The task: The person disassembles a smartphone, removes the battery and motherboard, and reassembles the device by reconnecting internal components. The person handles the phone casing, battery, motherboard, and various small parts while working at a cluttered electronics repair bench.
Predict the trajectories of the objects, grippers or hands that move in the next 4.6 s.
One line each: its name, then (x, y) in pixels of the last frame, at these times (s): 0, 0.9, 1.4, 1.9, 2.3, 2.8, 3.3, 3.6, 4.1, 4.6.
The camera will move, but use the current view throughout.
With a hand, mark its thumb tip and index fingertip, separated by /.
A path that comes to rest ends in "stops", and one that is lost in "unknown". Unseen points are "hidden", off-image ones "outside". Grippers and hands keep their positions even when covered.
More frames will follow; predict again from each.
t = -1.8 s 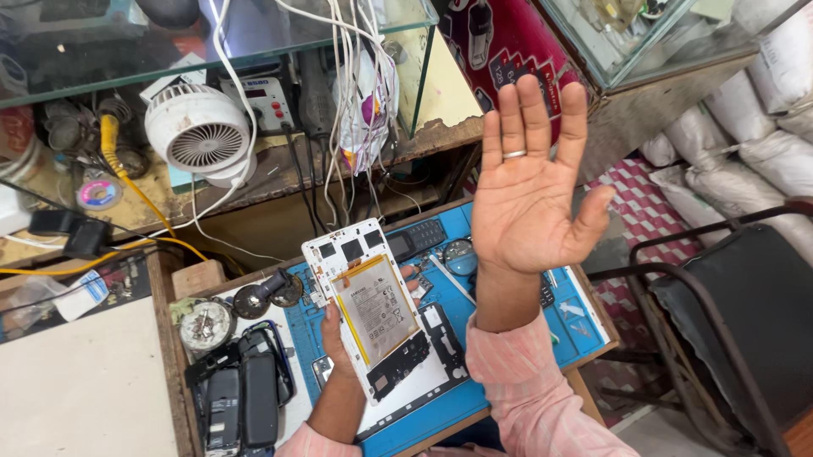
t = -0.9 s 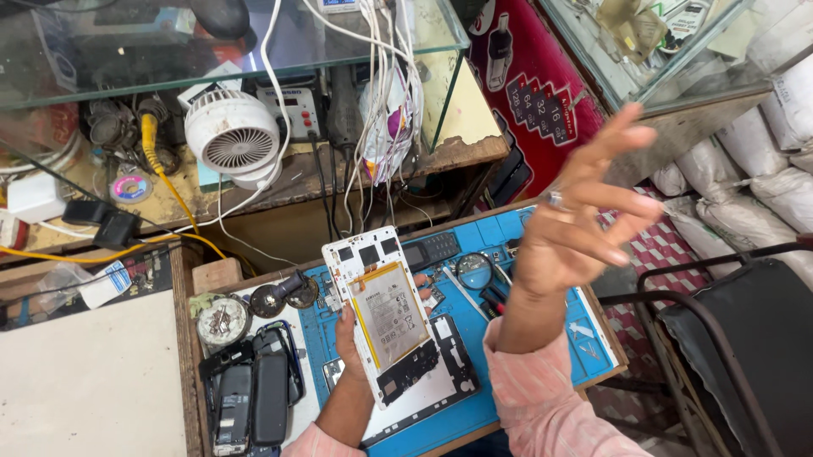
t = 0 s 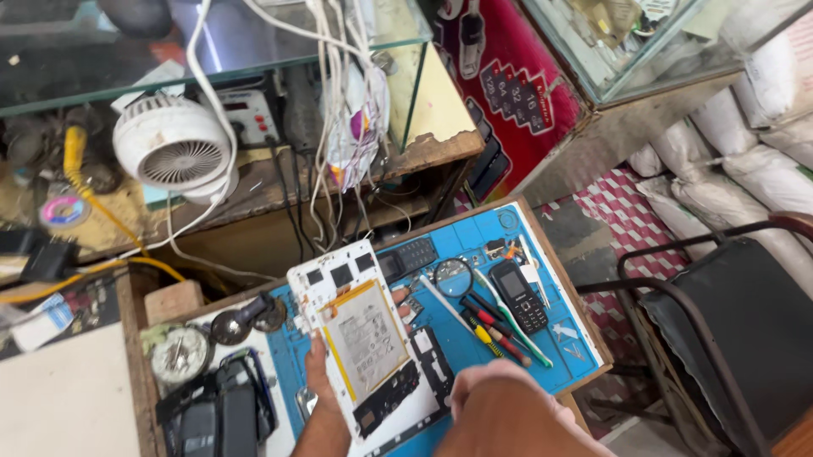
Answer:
opened white tablet with exposed battery: (357, 338) (359, 341) (362, 346) (361, 351) (360, 352) (357, 352) (359, 351) (345, 348) (348, 359) (341, 354)
left hand: (310, 337)/(368, 286) (312, 338)/(367, 288) (316, 345)/(373, 292) (314, 347)/(376, 295) (315, 352)/(378, 298) (320, 375)/(384, 297) (294, 363)/(379, 298) (267, 375)/(376, 292) (263, 380)/(390, 310) (257, 364)/(378, 307)
right hand: (449, 327)/(436, 275) (445, 370)/(434, 365) (483, 387)/(478, 404) (478, 365)/(480, 413) outside (479, 382)/(457, 435) (355, 276)/(357, 258) (359, 280)/(350, 243) (364, 283)/(358, 262) (349, 277)/(341, 258)

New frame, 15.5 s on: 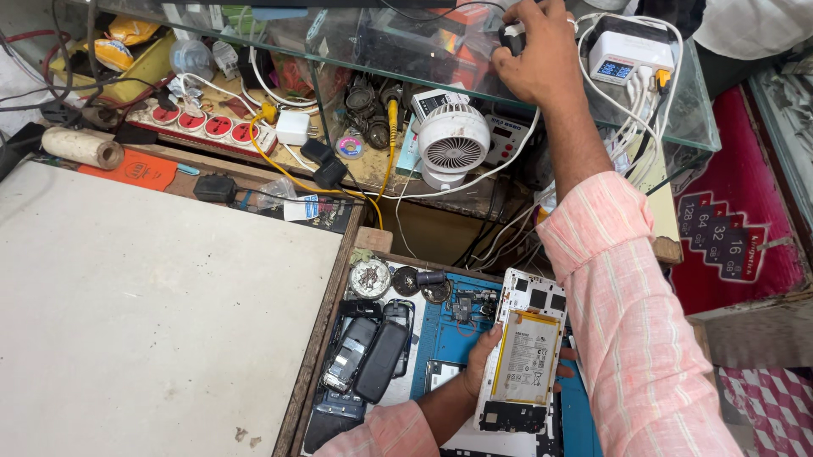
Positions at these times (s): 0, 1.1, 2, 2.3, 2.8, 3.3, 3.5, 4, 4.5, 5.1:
black computer mouse: (516, 38) (514, 38) (514, 35) (515, 35) (510, 31) (539, 63) (539, 63) hidden hidden hidden
left hand: (493, 322)/(559, 329) (494, 323)/(560, 328) (493, 322)/(559, 328) (493, 320)/(562, 330) (490, 323)/(551, 332) (468, 312)/(561, 330) (485, 317)/(561, 330) (514, 356)/(554, 320) (524, 371)/(549, 311) (528, 367)/(552, 311)
right hand: (506, 54)/(512, 16) (504, 54)/(510, 19) (506, 53)/(508, 16) (505, 51)/(509, 16) (498, 46)/(517, 22) (536, 73)/(566, 54) (545, 267)/(561, 234) (526, 430)/(574, 367) (515, 453)/(561, 369) (522, 443)/(563, 371)

